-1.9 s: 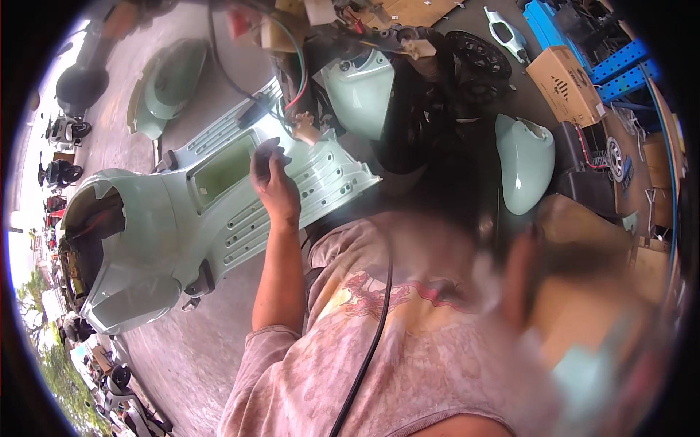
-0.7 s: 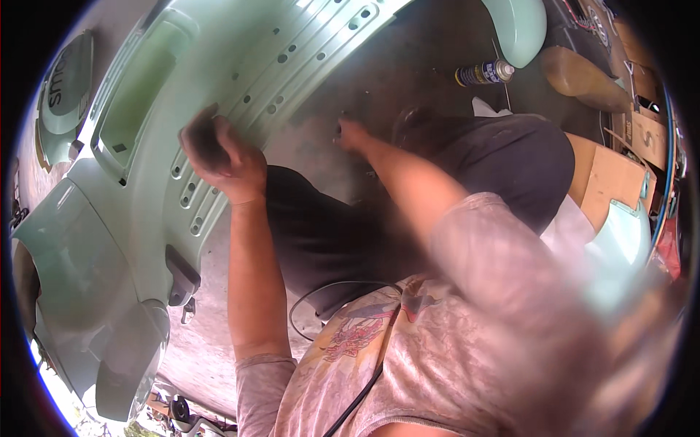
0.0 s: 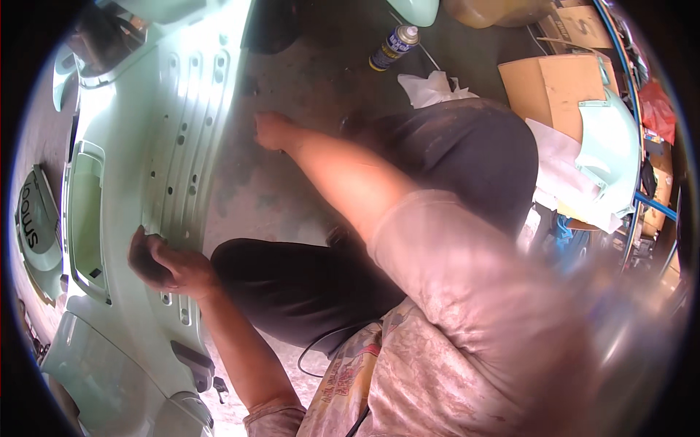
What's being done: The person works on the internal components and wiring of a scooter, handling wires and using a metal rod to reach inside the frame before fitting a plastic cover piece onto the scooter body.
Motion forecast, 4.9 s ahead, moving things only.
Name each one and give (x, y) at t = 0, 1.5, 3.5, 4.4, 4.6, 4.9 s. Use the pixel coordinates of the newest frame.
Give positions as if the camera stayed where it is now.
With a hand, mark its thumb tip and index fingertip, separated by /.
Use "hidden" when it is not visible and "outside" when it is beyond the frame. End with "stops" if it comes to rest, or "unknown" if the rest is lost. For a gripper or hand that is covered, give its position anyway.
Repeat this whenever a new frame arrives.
left hand: (150, 243)/(154, 239) (161, 208)/(146, 205) unknown
right hand: (262, 135)/(263, 124) (429, 130)/(444, 125) unknown

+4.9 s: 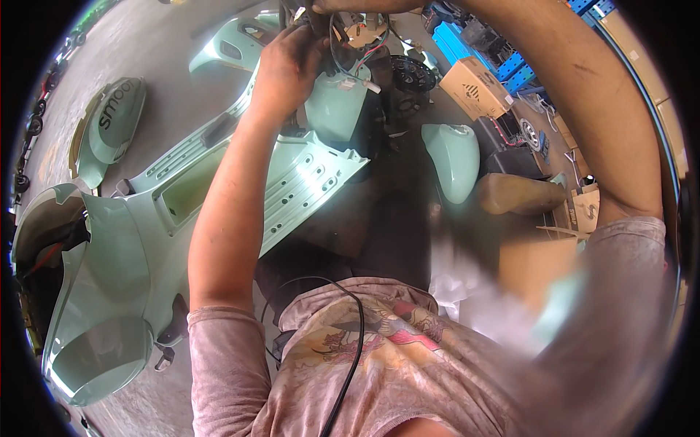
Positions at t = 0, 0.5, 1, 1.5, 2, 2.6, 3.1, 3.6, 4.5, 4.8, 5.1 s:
metal T-handle socket wrench: hidden (319, 20) (318, 19) (322, 22) (313, 21) (222, 78) (250, 62) (281, 48) (259, 53) (249, 45) (271, 54)
left hand: (326, 42)/(323, 34) (324, 43)/(321, 37) (329, 43)/(323, 39) (325, 44)/(327, 32) (314, 54)/(322, 37) (264, 76)/(262, 67) (286, 61)/(283, 57) (300, 58)/(303, 43) (245, 57)/(246, 18) (224, 25)/(222, 27) (246, 50)/(253, 31)
right hand: outside outside (333, 1)/outside outside (313, 2)/(292, 0) (263, 50)/(267, 40) (273, 41)/(274, 31) (279, 37)/(277, 26) (241, 36)/(247, 45) (332, 61)/(328, 48) (356, 68)/(360, 56)

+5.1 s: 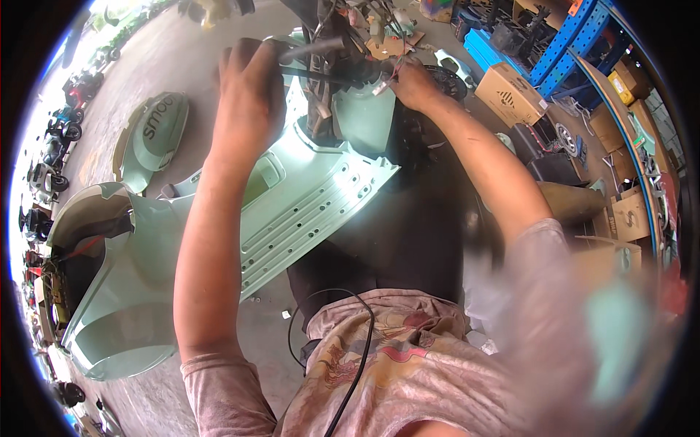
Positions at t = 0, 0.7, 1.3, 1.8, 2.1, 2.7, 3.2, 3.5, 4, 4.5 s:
metal T-handle socket wrench: (295, 71) (298, 66) (278, 70) (328, 82) (296, 72) (309, 81) (290, 80) (267, 114) (285, 76) (276, 70)
mint green plastic inner fender cover: (364, 118) (363, 116) (373, 112) (372, 111) (366, 109) (373, 105) (387, 100) stops
left hand: (273, 69)/(278, 52) (289, 34)/(237, 40) (245, 59)/(250, 46) (312, 99)/(305, 100) (259, 63)/(229, 50) (267, 75)/(241, 77) (275, 54)/(239, 50) (226, 96)/(207, 92) (273, 62)/(285, 54) (264, 40)/(255, 77)
right hand: (384, 80)/(387, 68) (369, 111)/(383, 103) (373, 109)/(382, 102) (373, 112)/(381, 108) (370, 117)/(380, 114) (373, 116)/(386, 107) (325, 79)/(313, 84) (317, 94)/(305, 97) (315, 87)/(305, 87) (304, 101)/(307, 77)

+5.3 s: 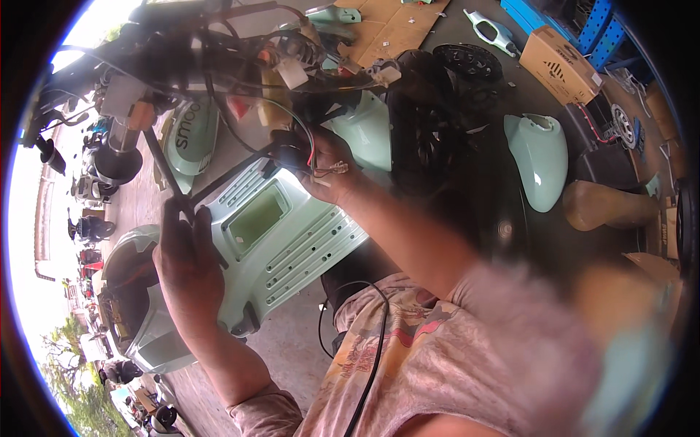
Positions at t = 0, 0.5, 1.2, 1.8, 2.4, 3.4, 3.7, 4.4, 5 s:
metal T-handle socket wrench: (221, 180) (223, 169) (214, 133) (222, 159) (226, 181) (228, 145) (232, 154) (235, 175) (258, 242)
left hand: (198, 216)/(193, 210) (189, 204)/(187, 185) (186, 156)/(181, 147) (192, 220)/(180, 173) (196, 243)/(184, 201) (157, 165)/(128, 162) (191, 188)/(189, 166) (191, 199)/(193, 182) (222, 302)/(235, 272)
right hand: (307, 123)/(287, 123) (309, 122)/(291, 118) (311, 114)/(291, 106) (311, 115)/(293, 117) (314, 122)/(294, 120) (322, 110)/(304, 109) (317, 111)/(298, 109) (322, 112)/(302, 119) (322, 163)/(308, 169)

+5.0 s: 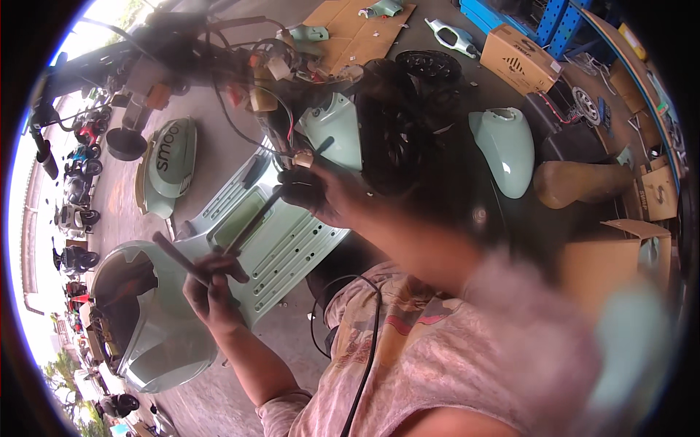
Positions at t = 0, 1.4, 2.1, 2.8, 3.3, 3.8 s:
small silver spanner: hidden hidden (372, 123) (353, 123) (341, 124) (343, 112)
mint green plastic inner fender cover: (336, 133) (336, 133) (346, 121) (324, 137) (306, 163) (306, 163)
left hand: (217, 281)/(228, 255) (322, 250)/(323, 245) (384, 136)/(322, 112) (375, 141)/(328, 106) (320, 154)/(322, 125) (327, 153)/(316, 115)
right hand: (305, 155)/(292, 163) (445, 296)/(450, 294) (377, 122)/(380, 116) (356, 108)/(370, 101) (332, 124)/(336, 130) (340, 116)/(353, 121)

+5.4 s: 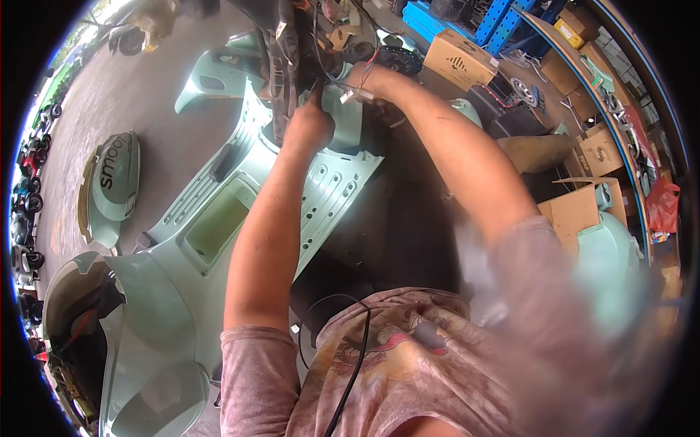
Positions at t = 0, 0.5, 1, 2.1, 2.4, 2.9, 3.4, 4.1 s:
small silver spanner: (340, 85) (339, 96) (337, 91) (346, 72) (339, 81) (343, 96) (326, 106) hidden
mint green plastic inner fender cover: (343, 118) (343, 118) (343, 118) (336, 95) (336, 97) (342, 103) stops
left hand: (317, 121)/(315, 89) (321, 114)/(324, 103) (312, 121)/(309, 98) (368, 115)/(303, 94) (360, 116)/(315, 87) (330, 106)/(330, 100) (317, 116)/(310, 92) (318, 111)/(320, 96)
right hand: (344, 95)/(349, 100) (340, 96)/(342, 99) (330, 92)/(332, 91) (346, 74)/(353, 78) (344, 86)/(354, 94) (344, 107)/(343, 111) (329, 101)/(320, 110) (346, 91)/(336, 75)

